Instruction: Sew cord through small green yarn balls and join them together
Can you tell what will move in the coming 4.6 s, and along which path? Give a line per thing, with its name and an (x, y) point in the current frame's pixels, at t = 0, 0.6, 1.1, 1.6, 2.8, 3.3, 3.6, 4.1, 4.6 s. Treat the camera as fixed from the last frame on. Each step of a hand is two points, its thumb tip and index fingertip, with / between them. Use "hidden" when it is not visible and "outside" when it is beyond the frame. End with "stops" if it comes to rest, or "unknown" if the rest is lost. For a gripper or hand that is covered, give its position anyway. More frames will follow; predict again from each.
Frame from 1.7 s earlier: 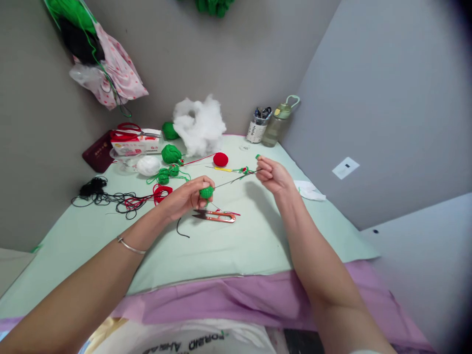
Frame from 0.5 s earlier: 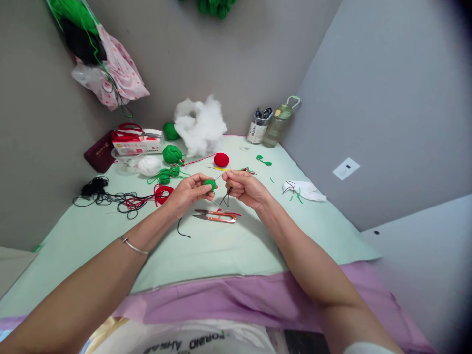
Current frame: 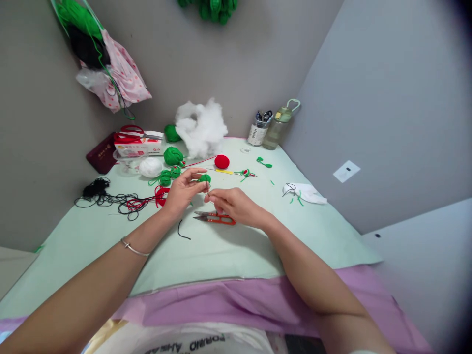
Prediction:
small green yarn ball: (205, 179) (204, 174) (205, 176) (208, 179) (214, 193) (213, 200) (213, 193) (209, 187) (205, 185)
needle threaded with black cord: (209, 192) (215, 199) (218, 195) (217, 197) (219, 196) (240, 182) (249, 172) (220, 206) (228, 209)
left hand: (210, 184)/(207, 174) (207, 179)/(207, 168) (209, 181)/(206, 173) (210, 181)/(206, 178) (218, 199)/(215, 194) (212, 206)/(219, 200) (214, 199)/(220, 191) (215, 191)/(212, 182) (212, 189)/(213, 183)
right hand: (211, 198)/(207, 207) (221, 182)/(215, 185) (216, 188)/(216, 192) (213, 189)/(214, 191) (226, 181)/(226, 183) (261, 153)/(266, 158) (278, 149)/(280, 151) (218, 184)/(212, 188) (216, 190)/(207, 192)

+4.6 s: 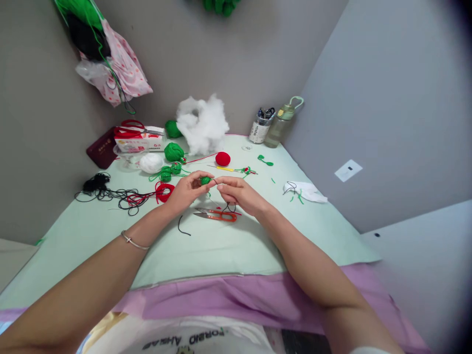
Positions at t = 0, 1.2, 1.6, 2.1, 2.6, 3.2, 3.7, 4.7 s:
small green yarn ball: (206, 181) (208, 177) (209, 177) (209, 179) (211, 180) (209, 178) (211, 183) (216, 190)
needle threaded with black cord: (229, 206) (223, 198) (221, 196) (221, 197) (220, 196) (220, 196) (220, 196) (226, 189)
left hand: (213, 185)/(214, 179) (210, 178)/(211, 170) (209, 179)/(210, 172) (211, 180)/(210, 175) (213, 182)/(210, 177) (211, 180)/(208, 175) (215, 187)/(212, 180) (220, 194)/(220, 188)
right hand: (217, 186)/(208, 188) (226, 178)/(227, 181) (223, 183)/(223, 187) (220, 184)/(221, 188) (216, 185)/(218, 187) (217, 186)/(214, 185) (217, 184)/(220, 184) (232, 164)/(234, 170)

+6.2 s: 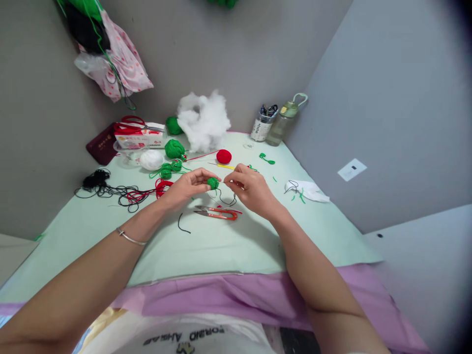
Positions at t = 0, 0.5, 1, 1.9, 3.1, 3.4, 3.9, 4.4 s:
small green yarn ball: (212, 183) (212, 181) (215, 184) (203, 183) (211, 182) (208, 171) stops
needle threaded with black cord: (227, 202) (223, 199) (223, 198) (240, 165) (218, 189) (210, 187) (216, 179) (216, 179)
left hand: (213, 188)/(217, 180) (212, 188)/(217, 176) (219, 191)/(218, 181) (209, 186)/(209, 177) (215, 188)/(214, 178) (209, 175)/(209, 166) stops
right hand: (230, 182)/(224, 187) (219, 186)/(221, 187) (221, 183)/(221, 183) (276, 143)/(274, 151) (217, 180)/(219, 183) (209, 192)/(209, 193) (218, 182)/(217, 186) (218, 183)/(217, 187)

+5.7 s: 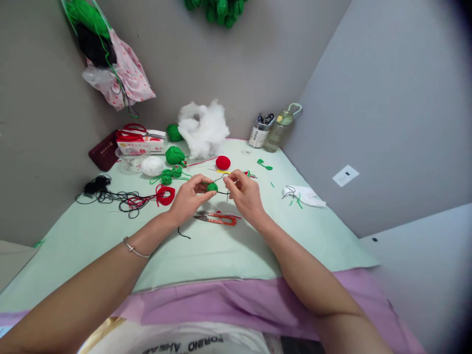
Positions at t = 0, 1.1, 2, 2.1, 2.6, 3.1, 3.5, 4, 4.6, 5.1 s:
small green yarn ball: (212, 188) (212, 187) (224, 208) (225, 210) (224, 206) (218, 186) (212, 181) stops
needle threaded with black cord: (223, 184) (219, 200) (245, 184) (246, 184) (245, 182) (237, 188) (221, 190) stops
left hand: (217, 192)/(213, 186) (217, 193)/(217, 184) (224, 215)/(230, 207) (224, 216)/(231, 210) (228, 214)/(230, 204) (215, 184)/(221, 179) (212, 182)/(213, 176) (212, 183)/(212, 177) (211, 183)/(209, 179) (210, 180)/(208, 177)
right hand: (225, 178)/(229, 186) (218, 187)/(215, 189) (264, 155)/(267, 161) (264, 155)/(268, 162) (265, 158)/(267, 158) (248, 169)/(247, 172) (225, 185)/(224, 191) (225, 187)/(224, 193) (218, 187)/(219, 190) (222, 186)/(217, 188)

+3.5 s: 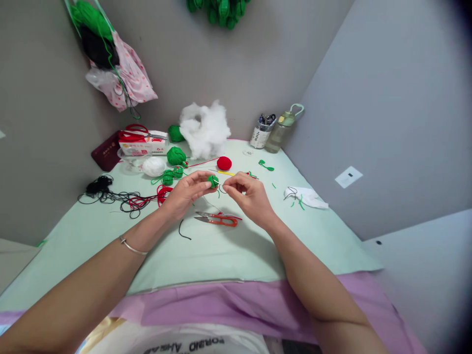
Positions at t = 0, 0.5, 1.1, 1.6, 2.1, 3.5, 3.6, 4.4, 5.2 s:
small green yarn ball: (213, 182) (213, 182) (213, 182) (210, 180) (212, 182) (218, 196) (218, 197) (215, 188) (215, 188)
left hand: (213, 183)/(214, 177) (213, 184)/(213, 177) (212, 184)/(210, 180) (210, 181)/(209, 178) (212, 184)/(210, 181) (221, 201)/(219, 193) (221, 202)/(220, 194) (216, 194)/(217, 183) (218, 196)/(217, 185)
right hand: (225, 186)/(224, 192) (225, 188)/(225, 194) (218, 188)/(220, 190) (223, 187)/(218, 189) (220, 189)/(217, 191) (230, 177)/(231, 181) (235, 172)/(236, 178) (231, 186)/(227, 192) (227, 189)/(224, 193)

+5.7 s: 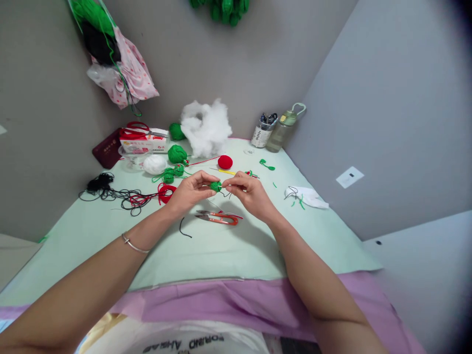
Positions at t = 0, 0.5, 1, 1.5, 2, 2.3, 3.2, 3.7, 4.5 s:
small green yarn ball: (215, 186) (215, 186) (215, 186) (215, 193) (211, 188) (208, 185) (214, 186) (210, 176) (211, 176)
needle threaded with black cord: (225, 194) (224, 195) (224, 193) (223, 194) (222, 196) (221, 197) (225, 197) (217, 201) (220, 199)
left hand: (219, 193)/(217, 182) (219, 193)/(215, 182) (218, 192)/(217, 182) (218, 197)/(219, 191) (212, 194)/(213, 191) (214, 189)/(212, 183) (216, 193)/(220, 183) (210, 177)/(207, 172) (211, 177)/(209, 172)
right hand: (228, 187)/(221, 188) (222, 186)/(223, 188) (226, 187)/(222, 189) (221, 191)/(217, 193) (219, 189)/(213, 193) (229, 187)/(229, 193) (229, 189)/(227, 190) (219, 193)/(219, 195) (219, 187)/(220, 191)

